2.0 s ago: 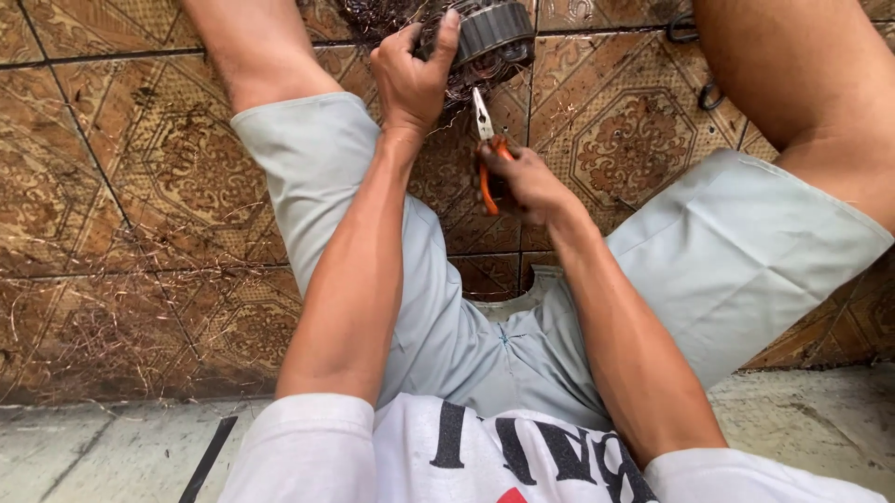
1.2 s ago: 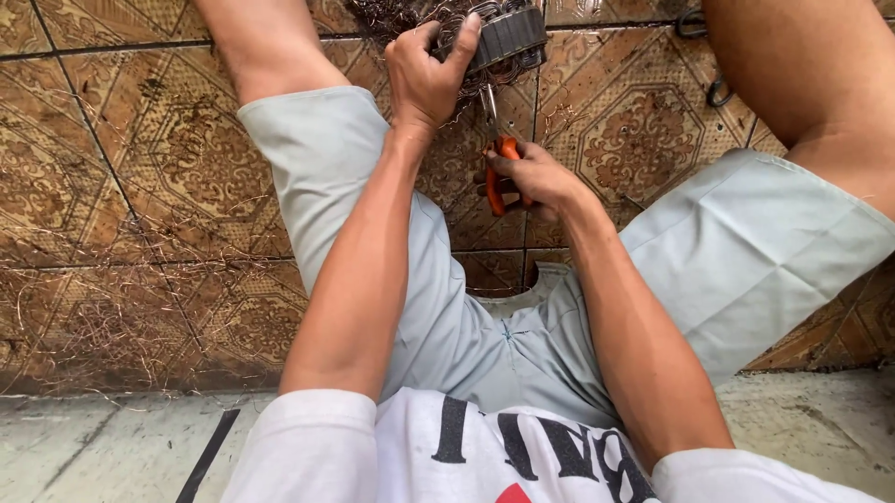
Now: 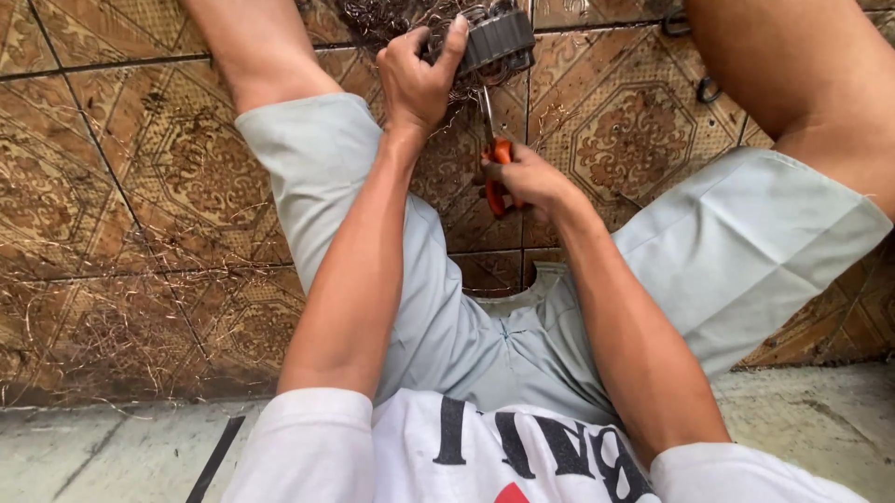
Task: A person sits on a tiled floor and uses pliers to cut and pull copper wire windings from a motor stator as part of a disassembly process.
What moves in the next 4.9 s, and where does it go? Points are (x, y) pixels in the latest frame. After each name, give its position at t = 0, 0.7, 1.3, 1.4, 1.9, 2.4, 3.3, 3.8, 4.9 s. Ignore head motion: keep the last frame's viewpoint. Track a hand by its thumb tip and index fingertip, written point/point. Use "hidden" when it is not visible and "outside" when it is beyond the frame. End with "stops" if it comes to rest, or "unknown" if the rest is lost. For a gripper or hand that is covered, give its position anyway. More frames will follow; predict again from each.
orange-handled needle-nose pliers: (496, 147) (504, 140) (502, 144) (517, 137) (509, 132) (488, 138) (490, 138) (489, 138) (495, 142)
left hand: (459, 29)/(441, 70) (465, 26)/(445, 51) (453, 23)/(438, 64) (438, 12)/(434, 54) (451, 22)/(435, 62) (455, 22)/(434, 70) (462, 27)/(435, 71) (461, 28)/(435, 75) (454, 24)/(434, 66)
right hand: (487, 162)/(483, 163) (497, 166)/(500, 168) (490, 158)/(491, 162) (508, 156)/(517, 158) (503, 158)/(510, 148) (479, 137)/(478, 146) (480, 141)/(481, 150) (479, 139)/(482, 151) (500, 136)/(482, 142)

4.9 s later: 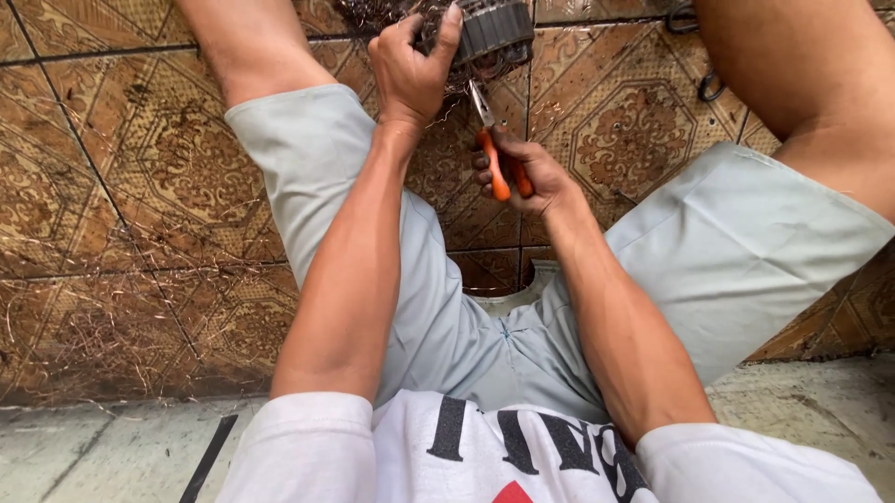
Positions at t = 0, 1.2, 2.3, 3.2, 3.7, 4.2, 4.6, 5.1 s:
gray motor stator with copper windings: (488, 32) (475, 11) (490, 30) (489, 30) (490, 29) (485, 29) (477, 28) (471, 9)
orange-handled needle-nose pliers: (492, 138) (503, 135) (510, 126) (505, 133) (499, 133) (491, 136) (502, 134) (511, 119)
left hand: (454, 14)/(432, 58) (431, 4)/(423, 59) (463, 20)/(436, 68) (463, 16)/(441, 62) (463, 17)/(442, 66) (453, 16)/(437, 63) (438, 8)/(429, 60) (423, 2)/(427, 58)
right hand: (498, 132)/(479, 138) (497, 153)/(509, 159) (526, 135)/(532, 129) (497, 146)/(498, 161) (490, 138)/(489, 151) (483, 132)/(479, 138) (510, 132)/(491, 132) (500, 134)/(514, 147)

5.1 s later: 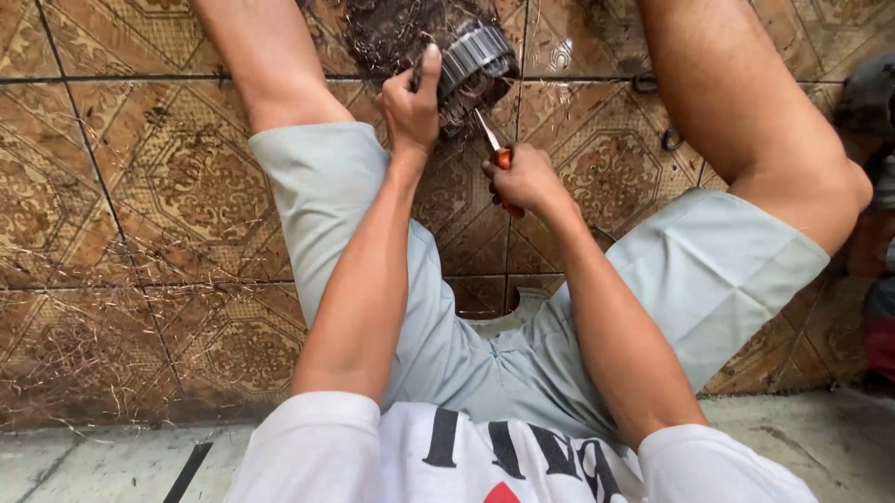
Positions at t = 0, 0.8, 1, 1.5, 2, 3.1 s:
gray motor stator with copper windings: (471, 66) (475, 69) (476, 75) (470, 64) (480, 84) (463, 86)
orange-handled needle-nose pliers: (501, 156) (489, 164) (487, 157) (494, 163) (492, 158) (484, 182)
left hand: (433, 57)/(431, 102) (436, 56)/(438, 96) (445, 64)/(440, 100) (429, 55)/(434, 93) (456, 73)/(435, 111) (424, 50)/(429, 88)
right hand: (490, 169)/(503, 180) (476, 166)/(479, 179) (479, 167)/(492, 163) (479, 167)/(488, 187) (479, 160)/(493, 181) (497, 166)/(475, 180)

